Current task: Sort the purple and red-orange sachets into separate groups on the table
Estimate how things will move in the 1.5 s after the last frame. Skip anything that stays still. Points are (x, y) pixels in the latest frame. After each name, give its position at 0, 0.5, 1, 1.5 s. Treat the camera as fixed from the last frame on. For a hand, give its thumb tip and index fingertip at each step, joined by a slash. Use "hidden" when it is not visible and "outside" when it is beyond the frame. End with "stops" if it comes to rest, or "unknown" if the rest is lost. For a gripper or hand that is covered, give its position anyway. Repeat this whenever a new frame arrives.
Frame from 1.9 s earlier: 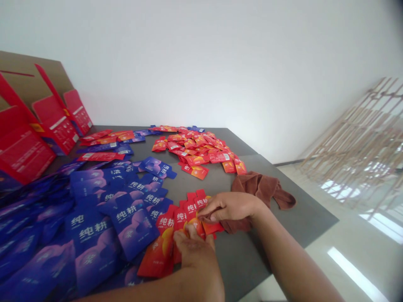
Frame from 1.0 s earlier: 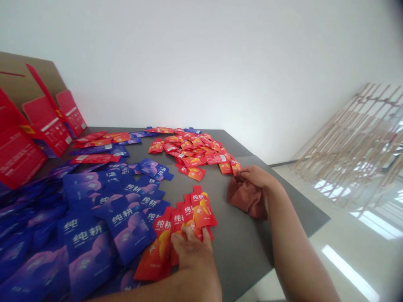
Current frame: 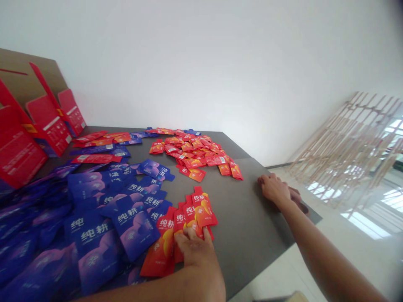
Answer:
brown cloth: (293, 198) (286, 192) (278, 193) (269, 196)
red-orange sachet: (236, 171) (235, 171) (234, 193) (217, 215)
right hand: (263, 183)/(261, 182) (235, 172)/(232, 166) (238, 200)/(234, 193) (229, 219)/(219, 203)

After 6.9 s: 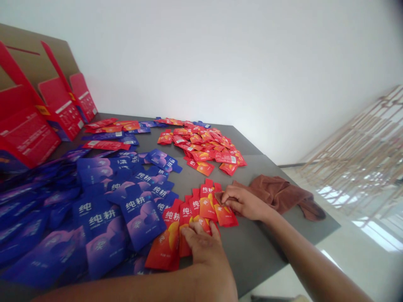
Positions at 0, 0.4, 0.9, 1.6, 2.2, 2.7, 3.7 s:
red-orange sachet: (225, 211) (223, 201) (220, 205) (222, 213) stops
red-orange sachet: (229, 168) (229, 168) (229, 168) (227, 169) (226, 185) (229, 207) (229, 203)
right hand: (227, 202)/(224, 205) (229, 187)/(225, 188) (225, 202)/(222, 204) (232, 168)/(234, 167) (239, 194)/(237, 196) (235, 197)/(226, 191) (227, 184)/(224, 187)

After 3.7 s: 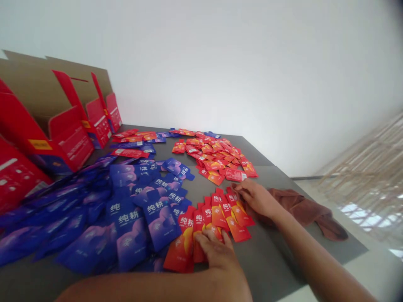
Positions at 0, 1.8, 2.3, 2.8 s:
brown cloth: (297, 209) (295, 211) (277, 218) (267, 213)
red-orange sachet: (241, 213) (231, 202) hidden hidden
right hand: (239, 193)/(235, 197) (229, 204)/(230, 202) (199, 211)/(201, 201) (195, 204)/(190, 203)

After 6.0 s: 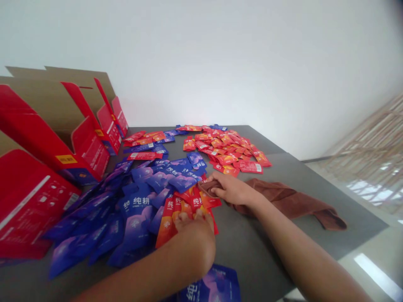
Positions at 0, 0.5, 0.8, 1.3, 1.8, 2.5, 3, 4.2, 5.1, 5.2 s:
brown cloth: (283, 200) (287, 201) (285, 200) (288, 200) (292, 202) (289, 202) (289, 205) (290, 205) (286, 201) (284, 204)
red-orange sachet: (230, 171) (230, 171) (230, 171) (224, 172) (218, 173) (220, 197) (222, 213) (219, 207) (219, 202) (219, 202)
red-orange sachet: (251, 167) (251, 167) (251, 167) (251, 167) (251, 167) (251, 167) (251, 167) (251, 167) (221, 168) (222, 170)
left hand: (200, 238)/(208, 216) (197, 234)/(210, 218) (197, 232)/(209, 218) (196, 235)/(206, 222) (197, 236)/(207, 220) (197, 236)/(206, 223) stops
right hand: (214, 193)/(208, 188) (214, 193)/(210, 196) (212, 194)/(207, 195) (225, 179)/(221, 179) (227, 183)/(224, 181) (222, 185)/(217, 185) (222, 200)/(217, 202) (216, 194)/(211, 196) (235, 179)/(235, 179) (236, 180)/(234, 182)

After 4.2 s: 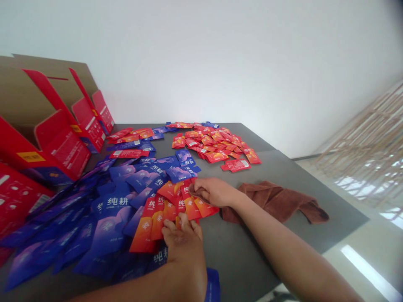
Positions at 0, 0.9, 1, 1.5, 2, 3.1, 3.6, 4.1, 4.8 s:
brown cloth: (274, 201) (272, 198) (270, 200) (261, 209) (264, 204) (265, 201) (265, 201) (265, 203) (274, 196)
red-orange sachet: (237, 165) (209, 165) (209, 168) (201, 209) hidden (194, 199) (194, 194) (195, 203) (205, 192)
red-orange sachet: hidden hidden hidden (216, 156) (216, 156) (216, 156) (216, 156) (216, 156) (208, 158)
right hand: (202, 192)/(196, 195) (223, 176)/(223, 176) (224, 177)/(222, 179) (221, 186)/(217, 183) (195, 220)/(194, 201) (209, 181)/(197, 185) (208, 180)/(198, 179) (213, 194)/(208, 200) (207, 168)/(210, 161)

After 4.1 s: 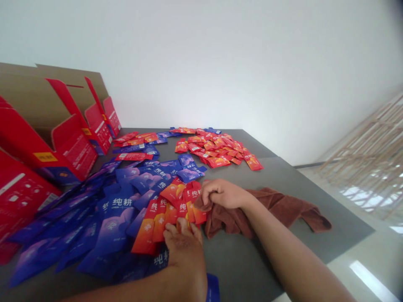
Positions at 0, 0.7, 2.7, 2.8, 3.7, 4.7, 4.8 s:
brown cloth: (266, 210) (276, 203) stops
red-orange sachet: (196, 207) (206, 197) hidden hidden hidden hidden hidden
red-orange sachet: (219, 161) (210, 163) (199, 213) (200, 213) (196, 210) stops
left hand: (183, 239)/(189, 227) (185, 239)/(191, 227) (183, 238)/(190, 231) (183, 240)/(189, 232) (198, 242)/(207, 225) stops
right hand: (215, 198)/(209, 205) (209, 173)/(212, 166) (210, 206)/(199, 203) (211, 203)/(197, 200) (207, 193)/(194, 190) (204, 195)/(189, 192) (205, 199)/(189, 196)

